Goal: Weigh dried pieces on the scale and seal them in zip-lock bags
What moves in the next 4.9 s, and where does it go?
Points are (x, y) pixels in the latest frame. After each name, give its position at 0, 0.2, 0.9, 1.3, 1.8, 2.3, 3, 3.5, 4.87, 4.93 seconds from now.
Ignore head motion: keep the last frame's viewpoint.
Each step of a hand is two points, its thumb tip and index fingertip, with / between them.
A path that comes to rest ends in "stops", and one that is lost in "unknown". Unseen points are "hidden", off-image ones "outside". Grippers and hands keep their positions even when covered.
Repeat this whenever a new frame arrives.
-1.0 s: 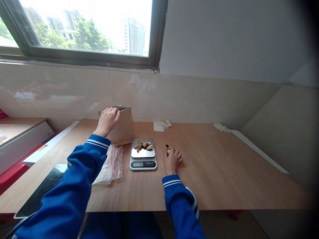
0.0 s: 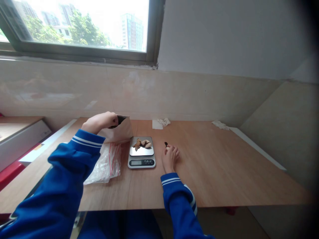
brown paper pouch: (118, 131) (116, 129) (114, 123) stops
clear zip-lock bag: (106, 163) (106, 163) (106, 163) (106, 163) (106, 163) (104, 161) (112, 165) (110, 153) (104, 160) (103, 160)
left hand: (117, 122)/(115, 124) (116, 110)/(118, 112) (143, 141)/(141, 142) (140, 145)/(139, 145) (113, 149)/(114, 147) (106, 164)/(106, 160) (120, 168)/(117, 161) (108, 159)/(105, 158) unknown
right hand: (167, 150)/(167, 147) (167, 150)/(167, 147) (167, 150)/(167, 147) (167, 150)/(168, 147) (167, 150)/(167, 147) (168, 150)/(168, 147) (135, 159)/(138, 153) (145, 156)/(144, 149) (136, 152)/(132, 147) (136, 152)/(132, 149)

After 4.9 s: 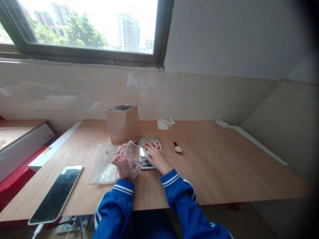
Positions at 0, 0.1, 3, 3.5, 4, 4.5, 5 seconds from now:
clear zip-lock bag: (130, 160) (129, 160) (127, 160) (131, 158) (137, 157) (149, 171) (154, 172)
bunch of brown dried pieces: (153, 145) (153, 145) (127, 151) (131, 155) (136, 159) (149, 173) (152, 171)
right hand: (147, 152)/(143, 147) (147, 153)/(143, 149) (134, 147)/(130, 149) (137, 148)/(135, 145) (144, 154)/(146, 147) (162, 158)/(158, 156) (168, 162)/(163, 157)

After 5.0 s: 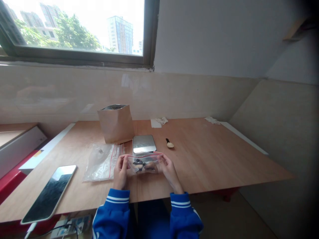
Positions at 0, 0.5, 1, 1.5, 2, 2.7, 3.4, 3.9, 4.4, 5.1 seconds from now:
clear zip-lock bag: (144, 164) (144, 167) (146, 167) (146, 168) (145, 168) (145, 169) (145, 170) (144, 171) stops
bunch of brown dried pieces: (144, 166) (144, 168) (147, 170) (148, 170) (147, 170) (146, 170) (146, 171) (145, 172) stops
left hand: (128, 157)/(130, 157) (126, 161)/(128, 156) (129, 163)/(128, 161) (130, 163)/(128, 162) (131, 165)/(130, 163) (132, 164)/(132, 161) (133, 166)/(132, 163) (135, 167)/(135, 165) (135, 167)/(135, 165) (137, 168)/(137, 165)
right hand: (158, 156)/(154, 153) (159, 160)/(156, 159) (165, 158)/(160, 157) (165, 159)/(161, 159) (160, 161)/(160, 160) (158, 161)/(158, 158) (157, 162)/(156, 162) (153, 165)/(152, 162) (153, 165)/(152, 164) (149, 168)/(148, 166)

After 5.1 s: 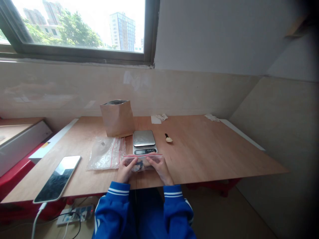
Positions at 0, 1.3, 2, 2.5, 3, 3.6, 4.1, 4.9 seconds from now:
clear zip-lock bag: (143, 163) (142, 164) (142, 163) (141, 163) (140, 164) (147, 164) (161, 151) (177, 137)
pale dried piece with dark stem: (169, 139) (169, 139) (169, 139) (169, 139) (169, 139) (169, 139) (169, 139) (147, 136)
bunch of brown dried pieces: (143, 165) (141, 167) (141, 167) (141, 167) (140, 166) (147, 168) (162, 154) (178, 139)
left hand: (137, 159)/(137, 157) (139, 160)/(139, 158) (141, 159)/(140, 157) (140, 159)/(140, 160) (134, 156)/(137, 158) (125, 153)/(138, 156) (113, 153)/(125, 155) (114, 132)/(94, 124)
right hand: (147, 158)/(146, 157) (146, 159)/(144, 157) (145, 158)/(143, 156) (143, 157)/(143, 157) (145, 156)/(142, 160) (166, 147)/(154, 152) unknown

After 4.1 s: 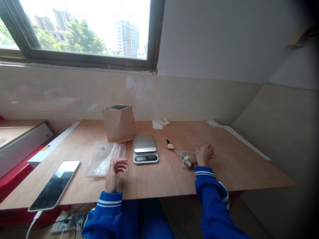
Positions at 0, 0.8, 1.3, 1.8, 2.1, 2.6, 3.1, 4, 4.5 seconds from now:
brown paper pouch: (119, 123) (119, 123) (119, 124) (120, 136) (123, 137) (123, 138) (124, 142) (123, 142) (123, 139)
clear zip-lock bag: (163, 160) (181, 145) stops
pale dried piece with dark stem: (170, 145) (148, 142) stops
bunch of brown dried pieces: (164, 163) (181, 147) stops
left hand: (113, 159)/(126, 161) (116, 136)/(95, 128) (117, 138)/(112, 134) (116, 142)/(112, 136) stops

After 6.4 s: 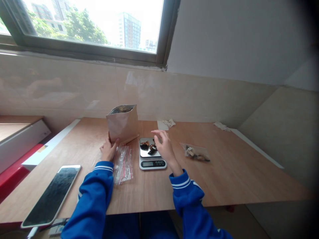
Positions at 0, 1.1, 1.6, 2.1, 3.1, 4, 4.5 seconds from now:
brown paper pouch: (123, 125) (131, 139) (131, 138) (130, 139) (124, 127) stops
left hand: (118, 140)/(114, 140) (118, 146)/(117, 138) (118, 146)/(117, 138) (117, 146)/(117, 138) (120, 141)/(111, 137) (120, 141)/(111, 138) (118, 141)/(108, 135)

